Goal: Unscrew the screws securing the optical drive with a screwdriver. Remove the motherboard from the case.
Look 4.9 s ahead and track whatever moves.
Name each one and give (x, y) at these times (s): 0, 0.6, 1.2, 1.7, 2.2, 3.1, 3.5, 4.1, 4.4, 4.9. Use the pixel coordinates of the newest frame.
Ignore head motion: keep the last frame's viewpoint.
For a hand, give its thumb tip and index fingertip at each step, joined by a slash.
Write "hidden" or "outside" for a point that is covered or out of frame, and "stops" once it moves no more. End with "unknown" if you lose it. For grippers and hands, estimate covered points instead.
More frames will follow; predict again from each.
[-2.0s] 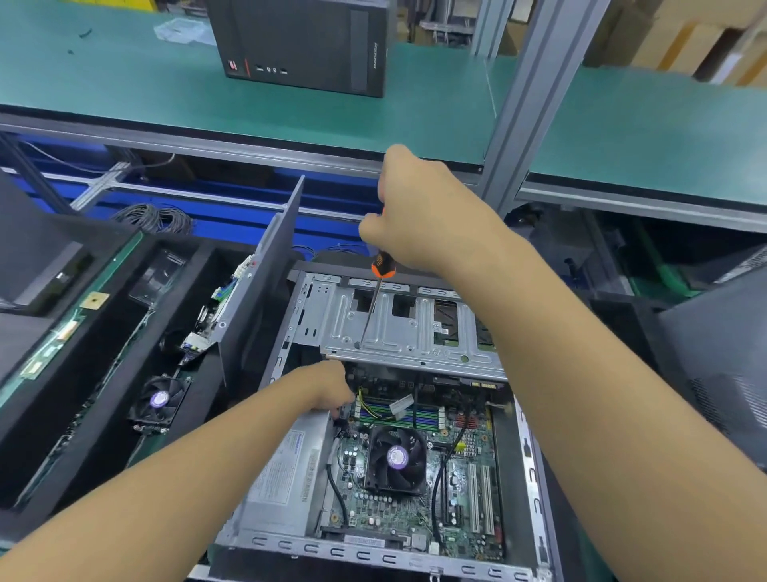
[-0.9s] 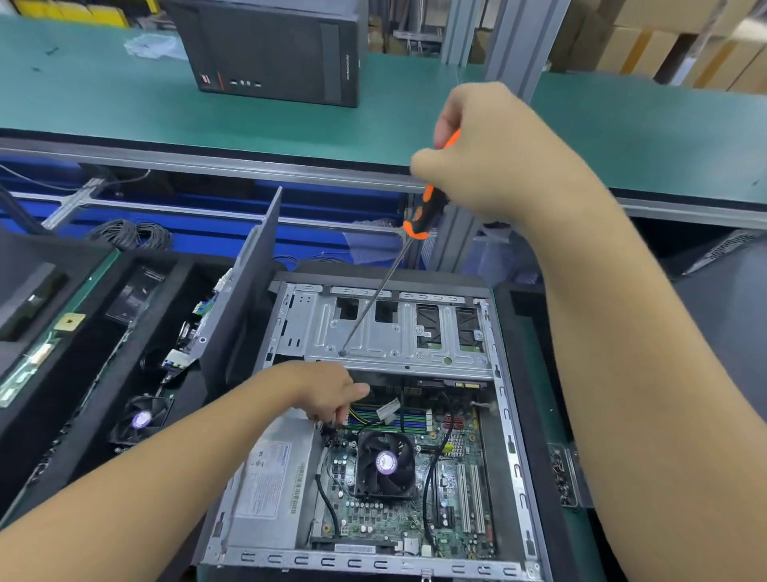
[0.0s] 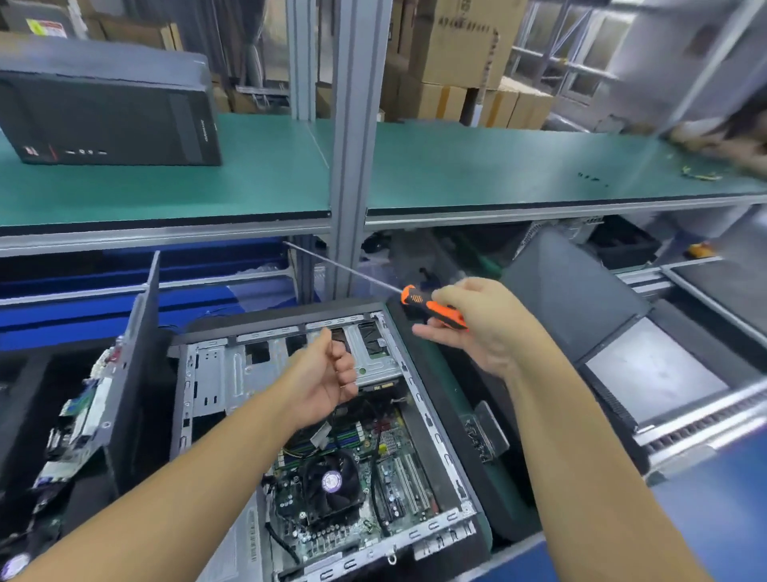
orange and black screwdriver: (403, 293) (532, 373) (551, 353) (427, 361) outside outside outside outside outside hidden
left hand: (329, 329)/(336, 354) (490, 390)/(496, 411) (490, 401)/(499, 405) (403, 314)/(417, 310) (46, 549)/(74, 533) outside outside outside outside (33, 524)/(59, 520)
right hand: (431, 295)/(445, 300) (552, 400)/(542, 382) (562, 378)/(551, 363) (427, 391)/(412, 366) outside outside outside outside outside (68, 569)/outside

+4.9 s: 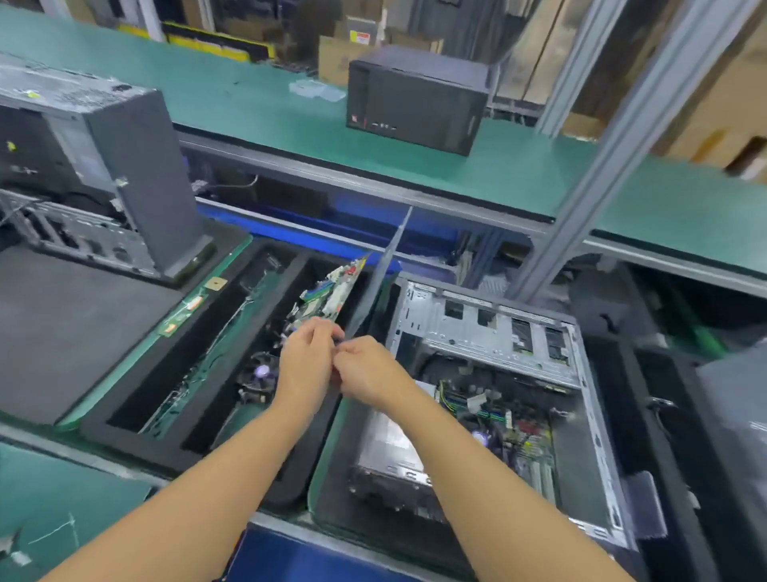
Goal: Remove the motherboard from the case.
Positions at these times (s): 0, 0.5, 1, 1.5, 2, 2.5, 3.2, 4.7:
green motherboard with CPU fan: (503, 446) (496, 450) (491, 451) (489, 438) (490, 434) (491, 430) (494, 422) (491, 428)
left hand: (331, 336)/(343, 342) (458, 376)/(460, 379) (450, 371)/(447, 381) (451, 373)/(448, 386) (432, 364)/(440, 371) (425, 368)/(438, 371) (443, 387)/(441, 382) (472, 428)/(465, 379)
right hand: (342, 371)/(338, 390) (486, 446)/(479, 403) (467, 473)/(463, 405) (471, 443)/(473, 377) (470, 440)/(469, 377) (471, 427)/(474, 370) (470, 412)/(472, 371) (489, 470)/(485, 451)

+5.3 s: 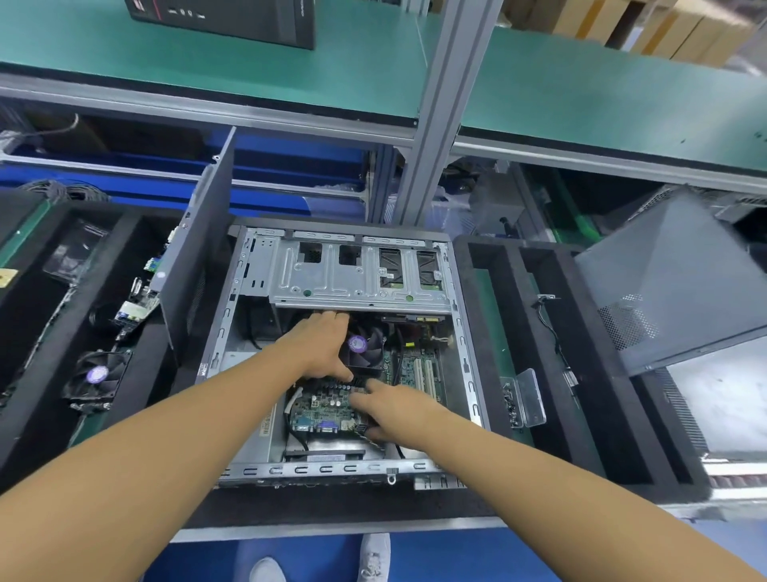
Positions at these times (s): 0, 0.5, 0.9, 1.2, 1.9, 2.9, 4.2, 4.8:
green motherboard with CPU fan: (366, 378) (366, 362) (360, 367) (362, 371) (362, 366) (359, 372) (356, 369) (354, 368)
left hand: (354, 379)/(340, 333) (350, 337)/(310, 322) (319, 348)/(298, 316) (320, 353)/(306, 312) (294, 382)/(322, 318) (293, 375)/(274, 371) (308, 421)/(285, 419) (294, 414)/(310, 394)
right hand: (369, 430)/(355, 399) (370, 395)/(366, 373) (364, 408)/(369, 387) (366, 416)/(361, 395) (363, 411)/(367, 392) (368, 423)/(379, 394) (356, 419)/(370, 393) (356, 417)/(368, 390)

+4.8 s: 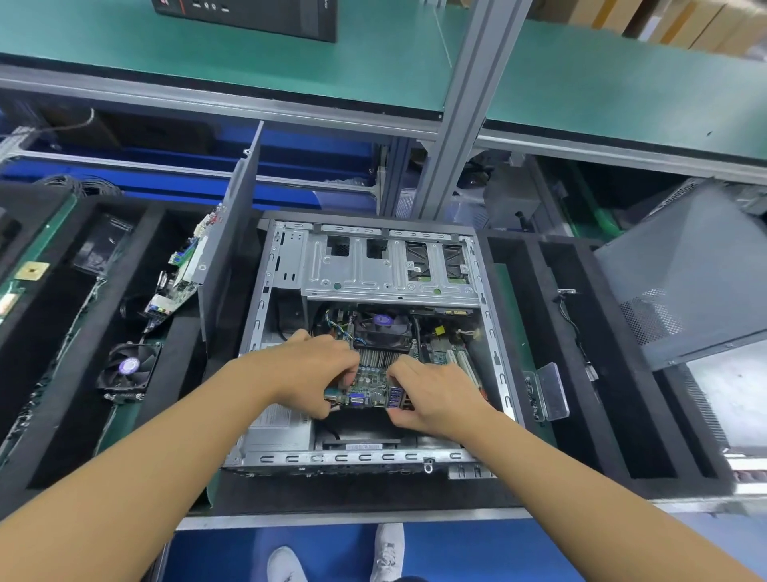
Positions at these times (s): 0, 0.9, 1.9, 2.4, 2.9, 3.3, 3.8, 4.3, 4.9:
left hand: (329, 405)/(344, 386) (349, 415)/(336, 380) (322, 354)/(317, 356) (323, 350)/(316, 359) (321, 346)/(319, 354) (323, 343)/(320, 357) (326, 339)/(324, 346) (317, 330)/(317, 342) (319, 315)/(309, 328)
right hand: (388, 408)/(399, 382) (391, 407)/(402, 380) (392, 420)/(407, 384) (383, 425)/(397, 396) (387, 416)/(405, 391) (394, 422)/(410, 395) (404, 421)/(417, 399) (393, 426)/(404, 401) (387, 409)/(392, 384)

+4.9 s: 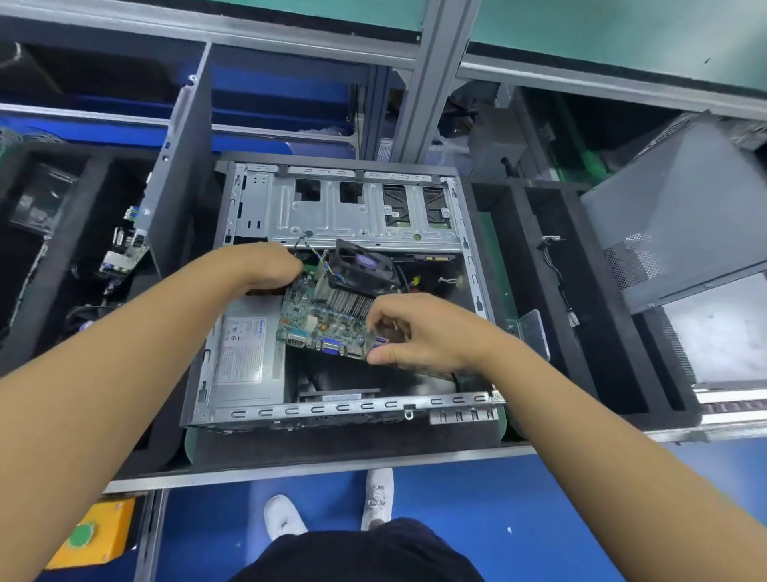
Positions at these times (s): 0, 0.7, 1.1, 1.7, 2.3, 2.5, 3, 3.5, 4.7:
green motherboard with CPU fan: (360, 310) (374, 326) (372, 316) (379, 319) (378, 321) (381, 321) (381, 321) (375, 322) (384, 317)
left hand: (291, 265)/(280, 279) (396, 394)/(388, 352) (353, 367)/(384, 335) (351, 347)/(390, 335) (355, 349)/(407, 330) (354, 349)/(401, 334) (349, 350)/(400, 340) (342, 349)/(394, 344) (359, 358)/(406, 339)
right hand: (365, 358)/(370, 333) (372, 357)/(371, 352) (380, 354)/(382, 316) (435, 311)/(428, 275) (440, 318)/(439, 291) (442, 327)/(437, 285) (444, 319)/(438, 289) (444, 362)/(447, 338) (448, 309)/(442, 302)

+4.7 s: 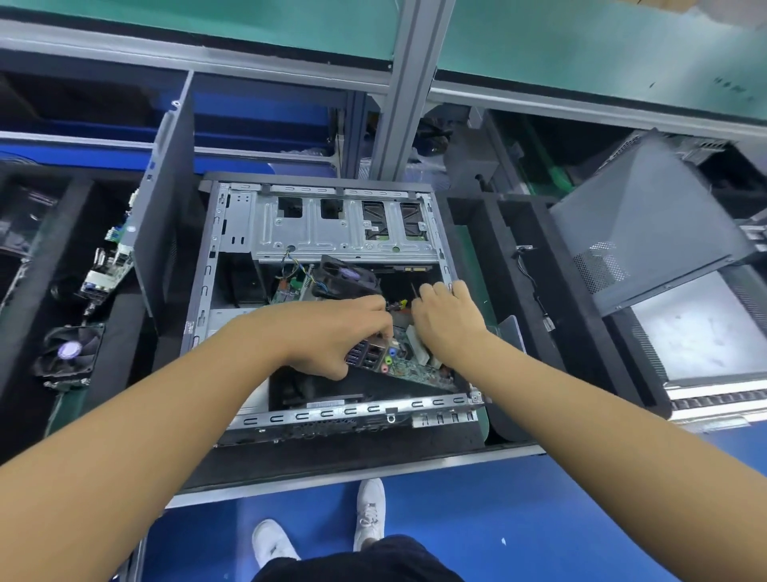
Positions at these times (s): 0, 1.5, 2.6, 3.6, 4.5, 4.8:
green motherboard with CPU fan: (366, 324) (370, 330) (401, 226) (624, 272) (549, 346) (555, 343)
left hand: (343, 365)/(387, 344) (355, 325)/(363, 266) (261, 244)/(256, 263) (514, 251)/(513, 269) (498, 308)/(468, 318) (507, 284)/(513, 285)
right hand: (428, 316)/(421, 310) (344, 303)/(387, 311) (416, 108)/(438, 171) (601, 344)/(631, 332) (548, 410)/(554, 398) (556, 402)/(554, 386)

